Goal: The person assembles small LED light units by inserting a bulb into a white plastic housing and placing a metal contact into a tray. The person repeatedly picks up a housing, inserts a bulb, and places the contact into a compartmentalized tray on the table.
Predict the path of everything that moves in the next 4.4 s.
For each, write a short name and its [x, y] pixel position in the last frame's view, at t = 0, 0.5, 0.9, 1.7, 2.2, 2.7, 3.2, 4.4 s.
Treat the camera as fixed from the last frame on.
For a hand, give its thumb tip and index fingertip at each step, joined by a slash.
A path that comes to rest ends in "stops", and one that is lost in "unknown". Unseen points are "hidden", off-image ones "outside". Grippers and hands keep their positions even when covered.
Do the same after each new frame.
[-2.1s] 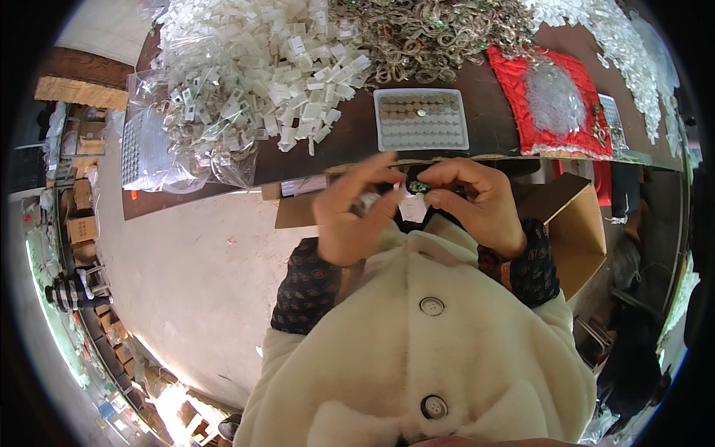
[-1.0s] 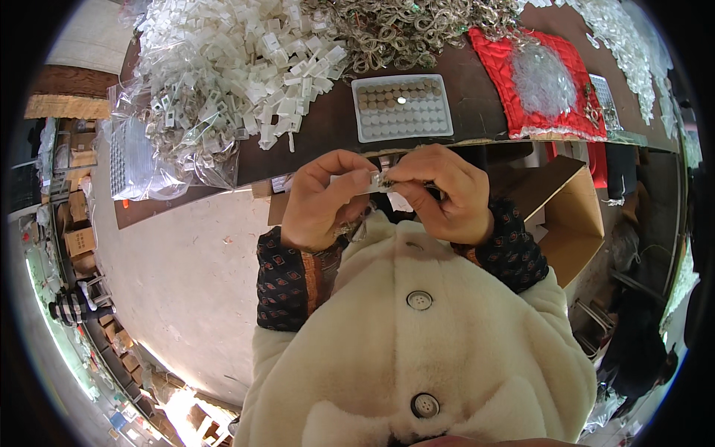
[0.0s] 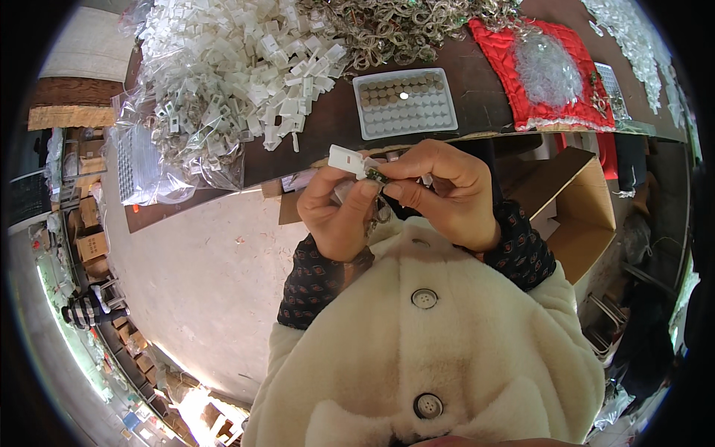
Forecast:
white plastic battery housing: [353, 163] [357, 155] [357, 157] [348, 145] [346, 144] [348, 143] [350, 141] [356, 142]
coiled LED wire string: [379, 184] [383, 194] [383, 203] [377, 185] [373, 182] [374, 181] [372, 184] [376, 186]
silver button battery: [403, 96] [403, 96] [403, 96] [382, 100] [371, 113] [359, 129] [344, 149] hidden
left hand: [367, 183]/[354, 158] [365, 177]/[344, 165] [357, 182]/[347, 169] [345, 163]/[347, 153] [343, 162]/[339, 149] [343, 162]/[344, 150] [345, 167]/[344, 151] [343, 158]/[354, 146]
right hand: [391, 189]/[386, 169] [396, 183]/[388, 163] [391, 182]/[395, 161] [400, 106]/[389, 95] [392, 116]/[380, 108] [394, 113]/[385, 104] [369, 155]/[357, 144] [419, 101]/[408, 88]

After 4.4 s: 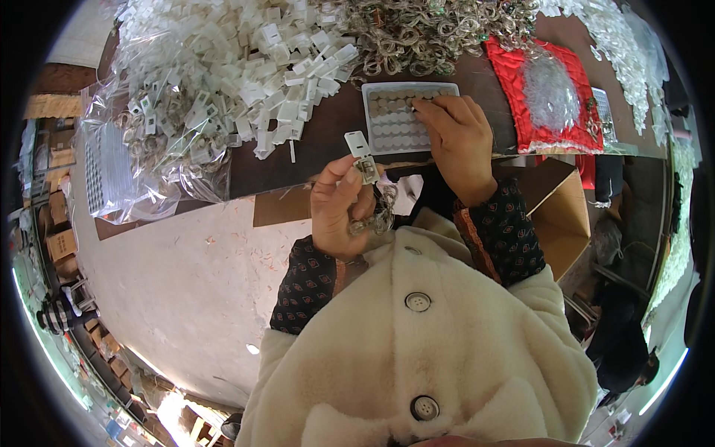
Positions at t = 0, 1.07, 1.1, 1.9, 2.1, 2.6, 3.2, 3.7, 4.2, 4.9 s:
white plastic battery housing: [362, 156] [379, 173] [383, 174] [388, 183] [389, 185] [400, 185] [399, 186] [405, 195] [403, 198] [72, 175]
coiled LED wire string: [382, 206] [392, 232] [394, 230] [393, 246] [405, 233] [420, 226] [416, 229] [413, 234] [403, 237] hidden
left hand: [347, 174]/[359, 159] [367, 191]/[373, 177] [367, 191]/[373, 177] [350, 190]/[378, 189] [365, 184]/[385, 177] [385, 191]/[399, 182] [376, 185]/[399, 176] [392, 197]/[402, 181] [392, 203]/[390, 188] [100, 128]/[94, 119]
right hand: [428, 115]/[419, 101] [391, 164]/[375, 155] [392, 166]/[378, 156] [394, 210]/[391, 194] [437, 192]/[436, 171] [521, 104]/[522, 93] [550, 99]/[551, 89] [440, 200]/[428, 187] [430, 202]/[424, 195] [442, 191]/[445, 178]

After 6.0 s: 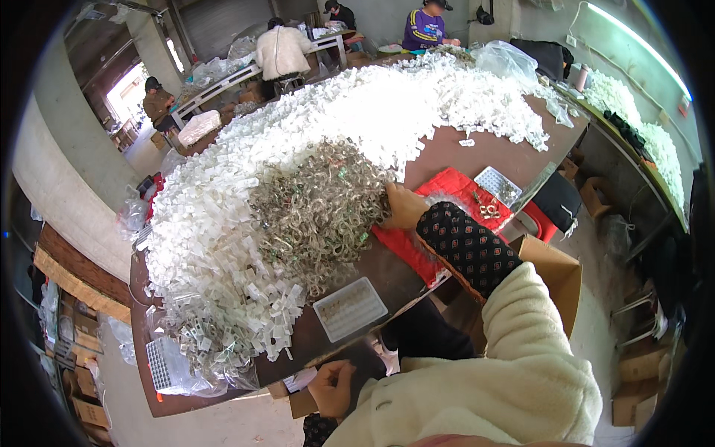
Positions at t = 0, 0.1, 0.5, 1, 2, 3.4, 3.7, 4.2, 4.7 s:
bunch of coiled LED wires: [382, 203] [382, 202] [388, 225] [380, 264] [387, 279] stops
left hand: [347, 366]/[345, 362] [346, 366]/[345, 362] [353, 370]/[353, 366] [360, 371]/[359, 367] [363, 371]/[363, 368] [373, 360]/[362, 344] [346, 364]/[347, 353] [340, 364]/[342, 356] [298, 356]/[292, 357]
right hand: [383, 223]/[390, 189] [383, 219]/[389, 190] [391, 237]/[391, 217] [388, 273]/[385, 252] [382, 265]/[385, 231] [379, 355]/[356, 346] [366, 360]/[352, 352] [369, 361]/[352, 356] [359, 352]/[350, 347]

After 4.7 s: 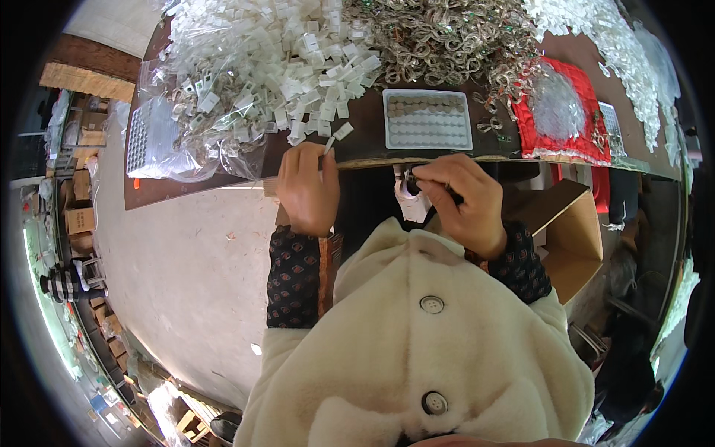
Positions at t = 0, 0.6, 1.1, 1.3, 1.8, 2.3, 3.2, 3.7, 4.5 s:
white plastic battery housing: [337, 136] [379, 178] [385, 192] [381, 192] [381, 182] [379, 183] [375, 163] [381, 153] [387, 151]
coiled LED wire string: [409, 183] [405, 184] [408, 198] [407, 205] [437, 202] [435, 198] [404, 193] stops
left hand: [329, 152]/[321, 150] [393, 194]/[380, 162] [399, 207]/[392, 174] [396, 212]/[383, 180] [393, 204]/[372, 196] [390, 204]/[370, 195] [374, 184]/[366, 172] [374, 173]/[369, 161] [384, 176]/[379, 162]
right hand: [424, 182]/[420, 168] [416, 186]/[414, 172] [420, 198]/[413, 188] [415, 216]/[406, 198] [412, 204]/[407, 181] [413, 202]/[413, 185] [415, 190]/[415, 168] [442, 110]/[436, 100] [413, 178]/[406, 165]

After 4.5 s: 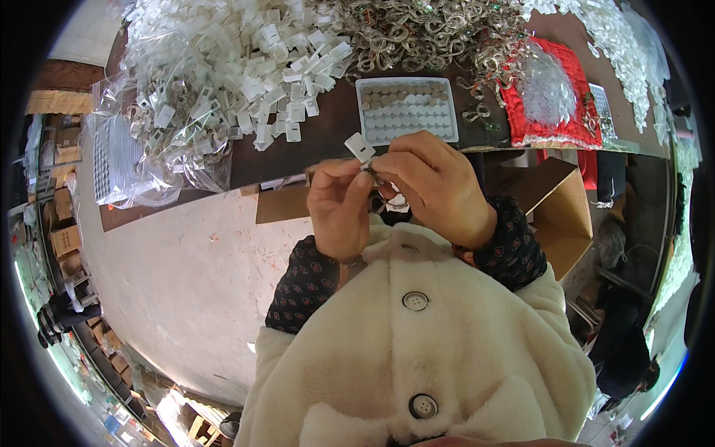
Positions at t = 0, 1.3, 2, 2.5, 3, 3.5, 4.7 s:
white plastic battery housing: [364, 153] [346, 152] [385, 179] [377, 193] [388, 182] [392, 179] [395, 198]
coiled LED wire string: [385, 201] [374, 197] [380, 233] [381, 222] [395, 213] [396, 208] [407, 221]
left hand: [362, 179]/[355, 164] [339, 173]/[336, 162] [362, 192]/[366, 184] [358, 184]/[384, 175] [373, 183]/[382, 187] [375, 179]/[383, 177] [383, 200]/[382, 189]
right hand: [395, 180]/[386, 168] [367, 159]/[363, 150] [388, 171]/[376, 162] [392, 201]/[388, 198] [511, 140]/[513, 127] [537, 126]/[542, 120] [411, 193]/[410, 183]

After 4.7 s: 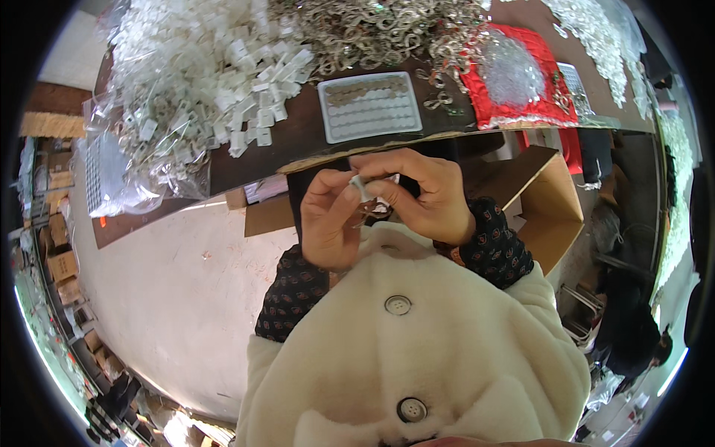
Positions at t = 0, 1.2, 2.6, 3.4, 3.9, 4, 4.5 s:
white plastic battery housing: [360, 187] [359, 184] hidden hidden [326, 195] [326, 198] hidden
white plastic battery housing: hidden hidden hidden [310, 148] [342, 165] [337, 165] [338, 178]
coiled LED wire string: hidden [397, 175] [360, 164] [371, 165] [380, 154] [374, 159] [361, 183]
left hand: [348, 191]/[347, 180] [396, 187]/[387, 162] [286, 115]/[273, 115] [316, 160]/[306, 142] [363, 184]/[348, 156] [359, 185]/[349, 160] [357, 197]/[343, 162]
right hand: [374, 181]/[371, 170] [406, 179]/[399, 156] [369, 170]/[365, 159] [376, 170]/[374, 157] [386, 163]/[384, 145] [383, 168]/[380, 150] [378, 185]/[368, 172]

